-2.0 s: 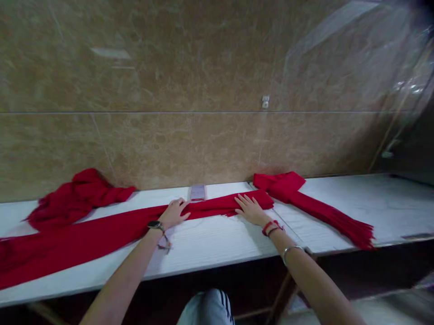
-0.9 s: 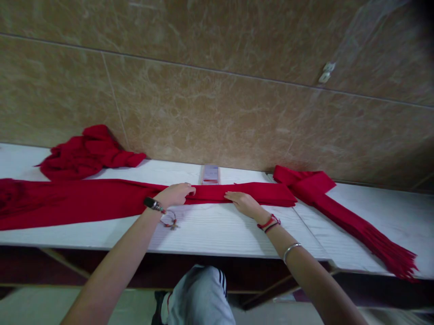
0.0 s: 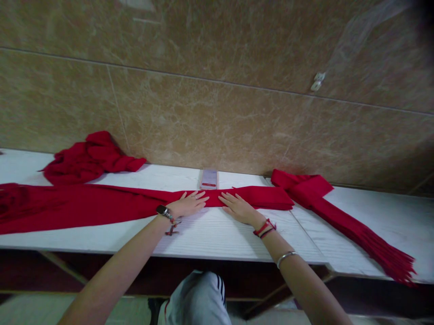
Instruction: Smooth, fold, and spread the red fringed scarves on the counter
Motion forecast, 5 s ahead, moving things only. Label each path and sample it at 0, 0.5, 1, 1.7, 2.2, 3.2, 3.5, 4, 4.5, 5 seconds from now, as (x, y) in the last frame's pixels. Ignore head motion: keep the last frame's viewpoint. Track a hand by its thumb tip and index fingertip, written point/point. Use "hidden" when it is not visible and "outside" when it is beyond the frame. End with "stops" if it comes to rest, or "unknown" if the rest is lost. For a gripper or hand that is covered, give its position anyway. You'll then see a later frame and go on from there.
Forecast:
red fringed scarf: (146, 202) (151, 200) (154, 200) (152, 200) (179, 200) (162, 202) (160, 204) (161, 203) (158, 205) (157, 204)
left hand: (204, 205)/(210, 200) (210, 206)/(211, 197) (210, 204)/(210, 195) (210, 203)/(209, 194) (185, 195)/(189, 188) (119, 191)/(125, 190) (105, 195)/(118, 191) (68, 209)/(96, 201) (47, 214)/(68, 201) (90, 210)/(117, 203)
right hand: (224, 209)/(218, 198) (231, 201)/(229, 192) (225, 201)/(222, 193) (222, 203)/(216, 195) (222, 207)/(217, 198) (199, 205)/(190, 196) (192, 203)/(182, 198) (192, 205)/(178, 200) (192, 206)/(179, 204) (191, 207)/(178, 206)

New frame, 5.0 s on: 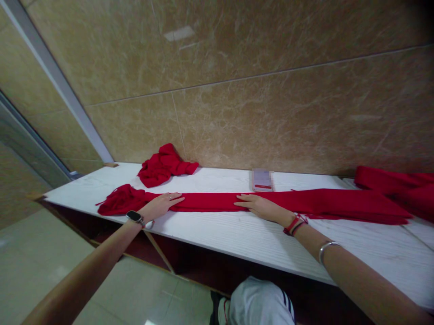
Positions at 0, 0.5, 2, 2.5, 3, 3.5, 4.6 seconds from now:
left hand: (167, 203)/(183, 199) (166, 212)/(185, 207) (202, 213)/(208, 203) (176, 205)/(189, 201) (194, 201)/(204, 195) (201, 206)/(199, 195) (201, 205)/(199, 194)
right hand: (247, 208)/(233, 205) (246, 210)/(234, 206) (243, 213)/(232, 206) (243, 212)/(233, 207) (243, 213)/(232, 207) (242, 212)/(235, 200) (289, 204)/(288, 197)

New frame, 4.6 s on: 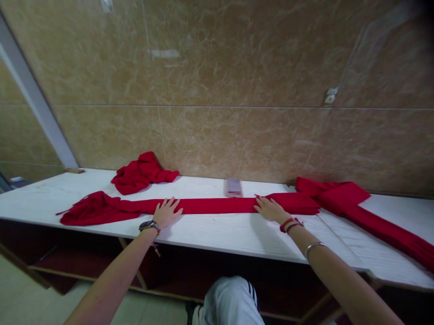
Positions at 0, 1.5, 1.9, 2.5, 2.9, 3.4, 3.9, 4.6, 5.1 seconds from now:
red fringed scarf: (200, 206) (188, 204) (187, 205) (188, 205) (188, 205) (209, 206) (211, 207) (211, 205) (208, 204)
left hand: (181, 210)/(179, 200) (219, 207)/(217, 199) (219, 207)/(217, 199) (219, 208)/(217, 200) (218, 209)/(215, 201) (207, 207)/(207, 200) (214, 212)/(212, 204) (208, 199)/(210, 199) (217, 195)/(214, 198)
right hand: (254, 206)/(254, 201) (261, 205)/(257, 198) (304, 201)/(296, 198) (232, 218)/(227, 208) (235, 217)/(229, 209) (226, 211)/(221, 209) (223, 208)/(215, 204) (221, 209)/(220, 211) (221, 209)/(219, 210)

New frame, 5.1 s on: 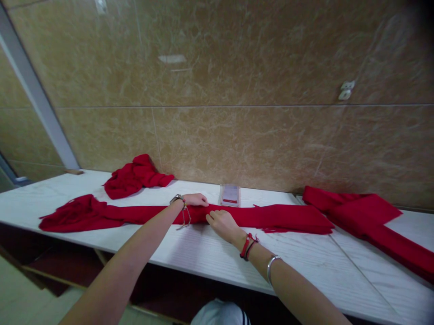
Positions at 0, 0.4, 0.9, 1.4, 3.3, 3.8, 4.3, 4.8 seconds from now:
red fringed scarf: (198, 214) (200, 208) (202, 213) (202, 214) (177, 216) (207, 215) (204, 214) (202, 214)
left hand: (209, 204)/(207, 206) (211, 197)/(210, 201) (196, 205)/(194, 195) (193, 218)/(197, 205) unknown
right hand: (211, 221)/(210, 221) (217, 216)/(214, 213) (219, 228)/(214, 218) (216, 226)/(214, 213) (189, 226)/(186, 216) (240, 224)/(236, 215) (220, 226)/(217, 220) (217, 219)/(215, 219)

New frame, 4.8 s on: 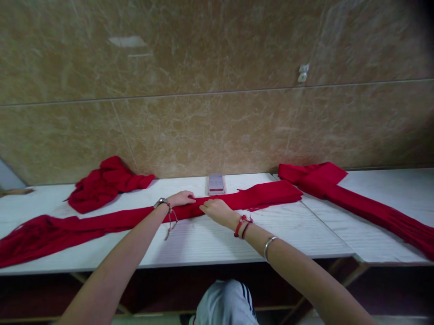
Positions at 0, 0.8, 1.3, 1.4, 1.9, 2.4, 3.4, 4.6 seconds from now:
red fringed scarf: (190, 209) (208, 173) (208, 202) (209, 202) (205, 201) (203, 207) stops
left hand: (196, 202)/(194, 203) (216, 163)/(215, 166) (285, 185)/(275, 173) (283, 197)/(274, 181) (245, 186)/(252, 179) unknown
right hand: (205, 211)/(203, 211) (228, 173)/(223, 173) (299, 182)/(289, 178) (300, 187)/(289, 182) (297, 184)/(288, 181) (301, 182)/(291, 177) (298, 188)/(288, 183) (302, 183)/(289, 176)

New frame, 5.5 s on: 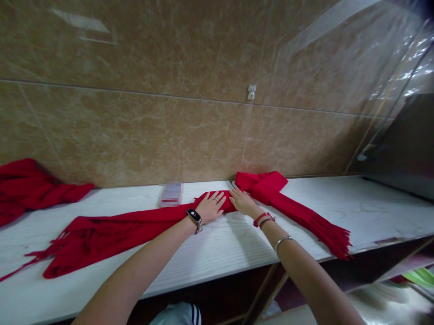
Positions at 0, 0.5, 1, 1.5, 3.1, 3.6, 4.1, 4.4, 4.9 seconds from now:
left hand: (223, 209)/(226, 198) (221, 210)/(224, 199) (201, 215)/(202, 198) (108, 240)/(107, 219) (62, 255)/(77, 237) (78, 229)/(93, 213) (81, 222)/(99, 208) (85, 213)/(92, 214) (27, 250)/(47, 248)
right hand: (230, 198)/(228, 192) (233, 201)/(230, 194) (229, 196)/(227, 189) (154, 231)/(149, 219) (170, 221)/(157, 218) (168, 221)/(155, 217) (166, 218)/(156, 214) (168, 221)/(158, 218) (168, 222)/(158, 223)

